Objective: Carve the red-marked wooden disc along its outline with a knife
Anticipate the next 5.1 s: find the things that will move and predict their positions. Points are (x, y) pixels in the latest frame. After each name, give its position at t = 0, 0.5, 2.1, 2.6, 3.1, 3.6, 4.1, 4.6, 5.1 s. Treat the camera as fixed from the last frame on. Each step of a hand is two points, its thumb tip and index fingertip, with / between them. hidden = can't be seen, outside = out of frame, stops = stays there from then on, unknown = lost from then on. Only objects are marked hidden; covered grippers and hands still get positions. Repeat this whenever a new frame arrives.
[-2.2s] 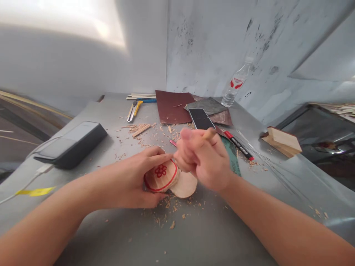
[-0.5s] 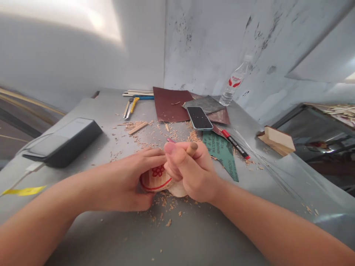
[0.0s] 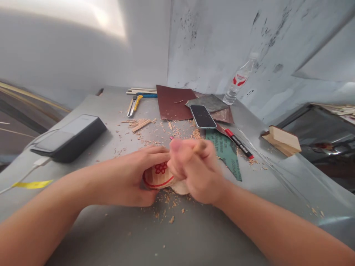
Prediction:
wooden-handled carving knife: (198, 149) (214, 139) (191, 156) (202, 144) (205, 149) (227, 140) (222, 139) (195, 150) (210, 142)
left hand: (147, 191)/(166, 179) (147, 190)/(172, 175) (170, 197)/(165, 177) (171, 196)/(164, 174) (171, 197)/(162, 177) (171, 197)/(161, 177) (171, 196)/(163, 177) stops
right hand: (173, 143)/(196, 171) (180, 135)/(200, 164) (163, 158)/(190, 180) (175, 139)/(196, 167) (177, 138)/(201, 170) (182, 133)/(209, 166) (182, 130)/(207, 166) (170, 147)/(196, 170) (177, 137)/(201, 166)

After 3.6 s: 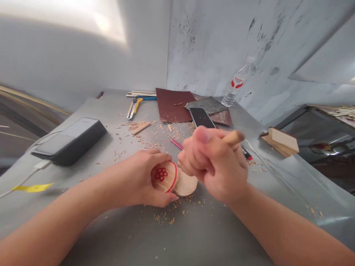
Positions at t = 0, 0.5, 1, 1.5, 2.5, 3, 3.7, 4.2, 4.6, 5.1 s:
wooden disc with red flower and outline: (164, 177) (164, 176) (162, 177) (164, 178) (167, 171) (171, 169) (172, 160) (156, 160) (161, 158) (177, 136)
wooden-handled carving knife: (227, 141) (222, 139) (196, 151) (210, 143) (208, 132) (195, 144) (193, 147) (193, 145) (191, 143) (189, 141)
left hand: (172, 198)/(162, 178) (171, 197)/(163, 178) (171, 197)/(165, 178) (171, 196)/(165, 177) (161, 190)/(178, 159) (162, 186)/(181, 156) (174, 170)/(179, 142) (152, 131)/(182, 138) (155, 126)/(185, 139) (169, 140)/(179, 137)
right hand: (183, 134)/(210, 166) (183, 131)/(208, 166) (171, 148)/(197, 171) (178, 138)/(201, 166) (188, 125)/(208, 149) (187, 148)/(202, 150) (187, 149)/(182, 151) (184, 148)/(181, 147) (169, 178)/(164, 133) (174, 151)/(179, 119)

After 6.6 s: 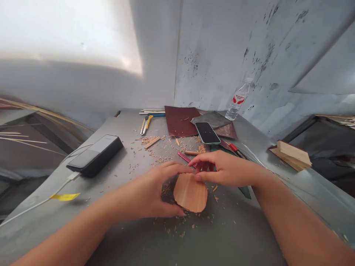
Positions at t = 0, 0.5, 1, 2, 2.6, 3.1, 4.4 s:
wooden disc with red flower and outline: (191, 192) (190, 192) (190, 192) (190, 191) (183, 180) (180, 182) (180, 181)
wooden-handled carving knife: (193, 153) (193, 153) (193, 153) (195, 156) (196, 145) (208, 162) (207, 173)
left hand: (183, 214)/(195, 173) (180, 212)/(187, 171) (185, 215)/(185, 178) (186, 216)/(193, 174) (185, 176)/(180, 179) (185, 170)/(177, 180) (184, 173)/(184, 173)
right hand: (194, 178)/(187, 169) (200, 156)/(192, 158) (196, 161)/(190, 158) (201, 156)/(194, 155) (200, 151)/(195, 147) (202, 161)/(211, 163) (203, 183)/(203, 180)

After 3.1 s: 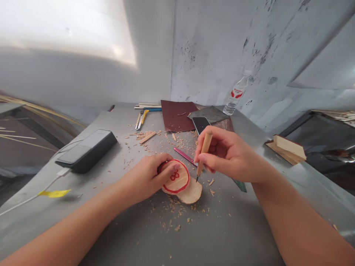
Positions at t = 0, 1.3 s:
wooden-handled carving knife: (204, 155) (202, 166)
left hand: (180, 164)/(173, 174) (180, 167)/(180, 168)
right hand: (197, 155)/(207, 156) (199, 177)/(198, 173)

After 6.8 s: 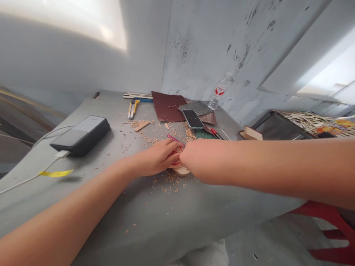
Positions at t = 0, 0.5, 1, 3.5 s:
wooden-handled carving knife: hidden hidden (186, 159) (193, 146)
left hand: (181, 155)/(183, 153) (180, 155)/(178, 157) stops

